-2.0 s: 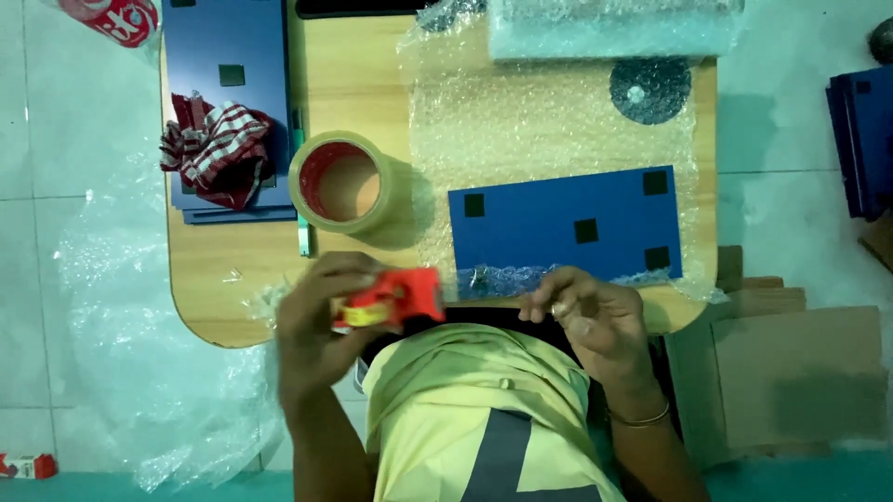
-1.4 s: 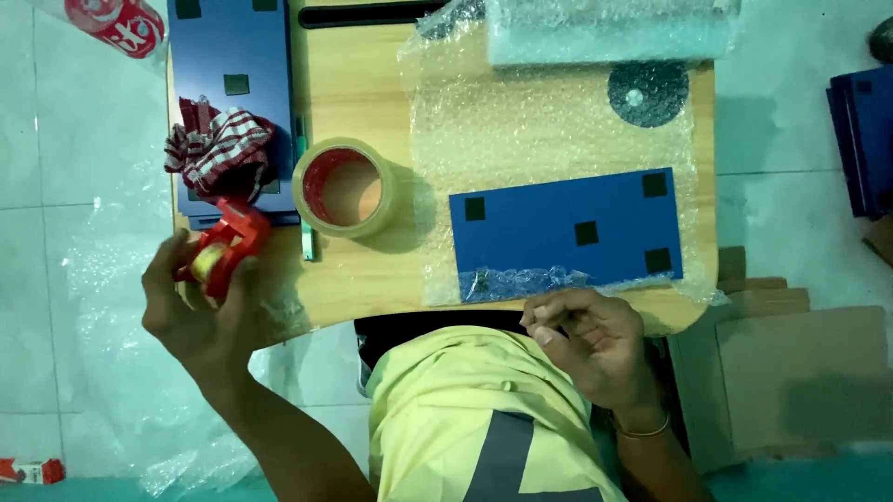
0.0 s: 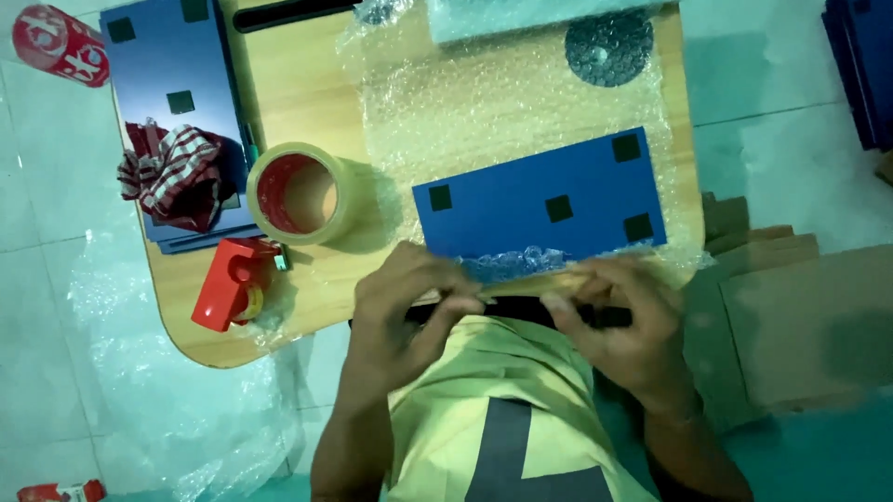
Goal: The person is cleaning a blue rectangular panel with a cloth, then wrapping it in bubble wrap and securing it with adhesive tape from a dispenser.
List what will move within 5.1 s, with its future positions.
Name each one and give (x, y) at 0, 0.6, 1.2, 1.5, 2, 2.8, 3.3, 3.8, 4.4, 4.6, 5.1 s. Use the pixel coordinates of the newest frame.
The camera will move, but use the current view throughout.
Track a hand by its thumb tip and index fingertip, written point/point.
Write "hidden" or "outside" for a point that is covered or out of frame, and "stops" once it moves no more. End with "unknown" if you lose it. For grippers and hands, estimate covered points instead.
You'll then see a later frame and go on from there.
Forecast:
left hand: (487, 300)/(478, 299) (503, 264)/(519, 250) (520, 260)/(537, 244) (547, 251)/(559, 237) (542, 231)/(548, 230) (526, 204)/(525, 177) (535, 213)/(533, 187) (529, 216)/(541, 183) (547, 219)/(543, 175) (540, 227)/(547, 178) (553, 241)/(549, 182)
right hand: (546, 297)/(572, 266) (518, 255)/(540, 225) (562, 246)/(559, 220) (558, 242)/(561, 212) (571, 241)/(567, 210) (574, 239)/(578, 197) (570, 241)/(575, 200) (569, 242)/(577, 201) (566, 244)/(577, 200) (559, 254)/(575, 201) (596, 250)/(585, 189)

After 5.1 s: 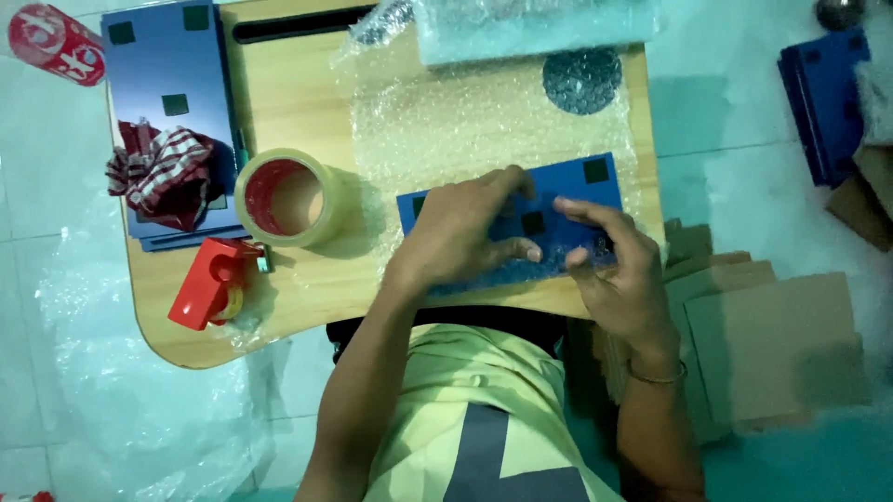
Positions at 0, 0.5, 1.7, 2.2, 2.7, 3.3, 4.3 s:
red tape dispenser: (215, 282) (215, 282) (405, 306) (409, 298) (416, 292) (416, 291) (399, 306)
left hand: (530, 253)/(528, 198) (212, 323)/(94, 293) (363, 346)/(346, 300) (373, 327)/(355, 288) (382, 321)/(367, 275) (381, 318)/(367, 274) (357, 334)/(348, 277)
right hand: (566, 259)/(559, 205) (626, 258)/(650, 230) (412, 340)/(414, 296) (417, 332)/(418, 290) (424, 315)/(417, 282) (413, 323)/(421, 304) (451, 307)/(461, 319)

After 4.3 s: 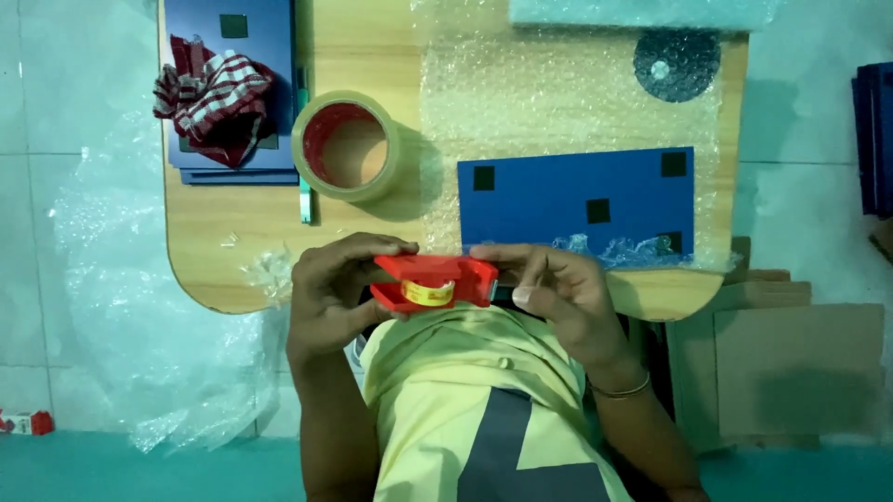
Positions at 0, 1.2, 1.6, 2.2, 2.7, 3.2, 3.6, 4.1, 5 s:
red tape dispenser: (434, 283) (433, 264) (443, 256) (448, 257) (448, 267) (227, 234) (245, 235) (239, 225) (239, 225)
left hand: (403, 308)/(398, 246) (399, 295)/(387, 226) (416, 282)/(400, 213) (438, 263)/(424, 222) (436, 272)/(420, 232) (227, 250)/(178, 223) (225, 269)/(195, 211) (610, 362)/(601, 288) (672, 251)/(658, 248)
right hand: (513, 292)/(519, 307) (522, 279)/(536, 292) (518, 264)/(541, 284) (516, 266)/(540, 291) (525, 254)/(550, 283) (582, 318)/(581, 301) (703, 339)/(695, 320) (598, 370)/(595, 344) (682, 255)/(707, 222)

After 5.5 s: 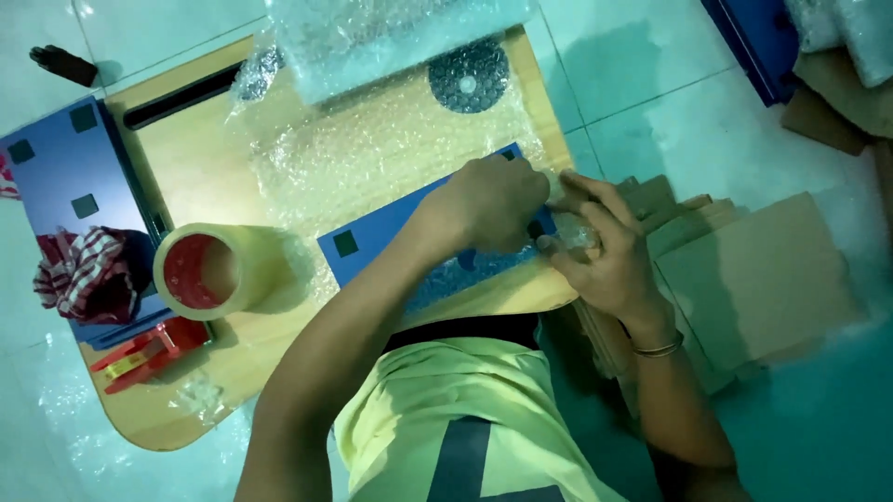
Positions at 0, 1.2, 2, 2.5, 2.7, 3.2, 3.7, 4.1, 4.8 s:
bubble wrap sheet: (396, 162) (389, 169) (353, 178) (344, 179) (354, 175) (364, 175) (367, 173) (361, 177) (377, 178)
left hand: (511, 233)/(510, 227) (498, 192)/(491, 171) (368, 260)/(341, 251) (316, 362)/(283, 362) (338, 350)/(310, 357) (342, 337)/(317, 352) (334, 356)/(300, 324) (312, 340)/(301, 358) (327, 335)/(297, 325)
right hand: (539, 234)/(545, 206) (531, 244)/(535, 209) (549, 270)/(566, 197) (553, 253)/(596, 202) (548, 254)/(575, 228) (536, 247)/(570, 194) (532, 256)/(553, 214) (518, 268)/(535, 252) (534, 304)/(528, 253)

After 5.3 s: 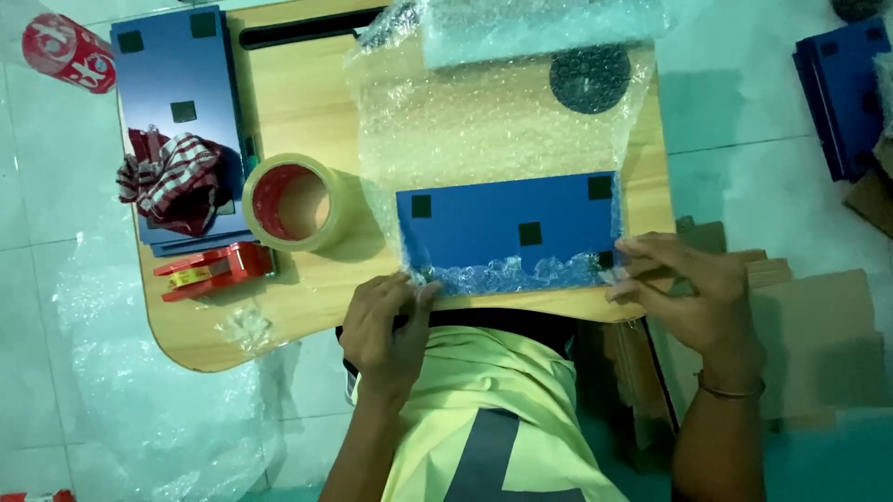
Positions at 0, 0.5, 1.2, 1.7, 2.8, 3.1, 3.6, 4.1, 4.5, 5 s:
blue rectangular panel: (509, 234) (514, 255) (515, 253) (516, 252) (512, 256) (508, 254) (510, 256) (513, 263) (525, 269) (529, 193)
bubble wrap sheet: (500, 153) (499, 162) (501, 164) (502, 164) (496, 170) (498, 170) (501, 171) (511, 171) (507, 172) (521, 164)
left hand: (434, 282)/(411, 290) (435, 318)/(427, 311) (433, 321)/(429, 313) (411, 321)/(399, 288) (446, 340)/(456, 321) (442, 336)/(450, 313) (443, 339)/(454, 318) (429, 317)/(435, 297) (427, 308)/(443, 285) (424, 162)/(434, 142)
right hand: (616, 287)/(627, 239) (616, 289)/(640, 240) (616, 300)/(631, 254) (604, 308)/(629, 267) (610, 329)/(613, 279) (612, 346)/(647, 288) (576, 335)/(583, 310) (597, 338)/(584, 323) (649, 321)/(643, 311) (623, 155)/(624, 131)

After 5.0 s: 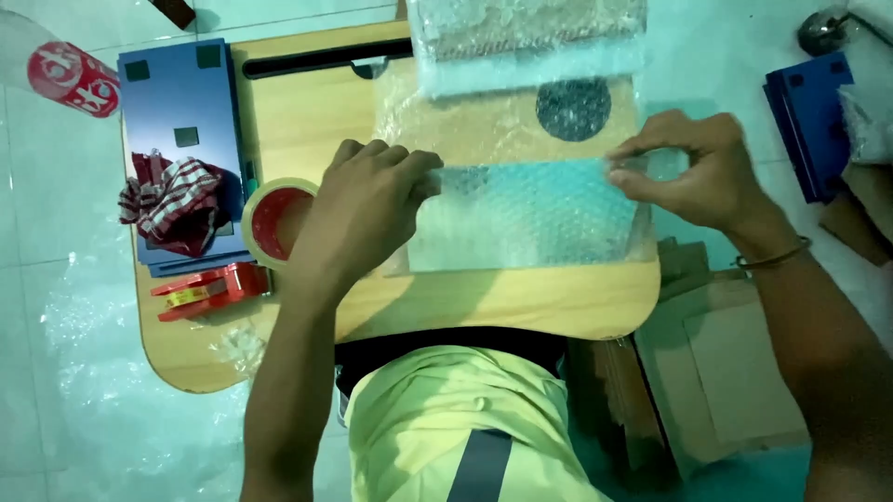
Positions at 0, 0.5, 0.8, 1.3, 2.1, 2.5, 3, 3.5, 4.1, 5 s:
blue rectangular panel: (525, 216) (518, 244) (514, 246) (521, 248) (509, 254) (513, 260) (514, 262) (516, 263) (515, 260) (513, 247)
bubble wrap sheet: (516, 188) (516, 202) (512, 204) (518, 212) (510, 250) (509, 257) (514, 260) (519, 260) (521, 260) (520, 246)
left hand: (425, 185)/(435, 166) (436, 210)/(433, 176) (423, 219)/(440, 94) (437, 213)/(432, 152) (417, 257)/(424, 252) (404, 277)/(404, 237) (408, 300)/(411, 268) (419, 305)/(415, 276) (434, 327)/(421, 270) (203, 302)/(133, 271)
right hand: (613, 181)/(614, 159) (600, 222)/(595, 193) (585, 185)/(586, 124) (570, 199)/(552, 102) (594, 259)/(590, 245) (619, 292)/(594, 248) (603, 299)/(596, 273) (489, 260)/(501, 201) (475, 278)/(484, 206) (481, 293)/(483, 228)

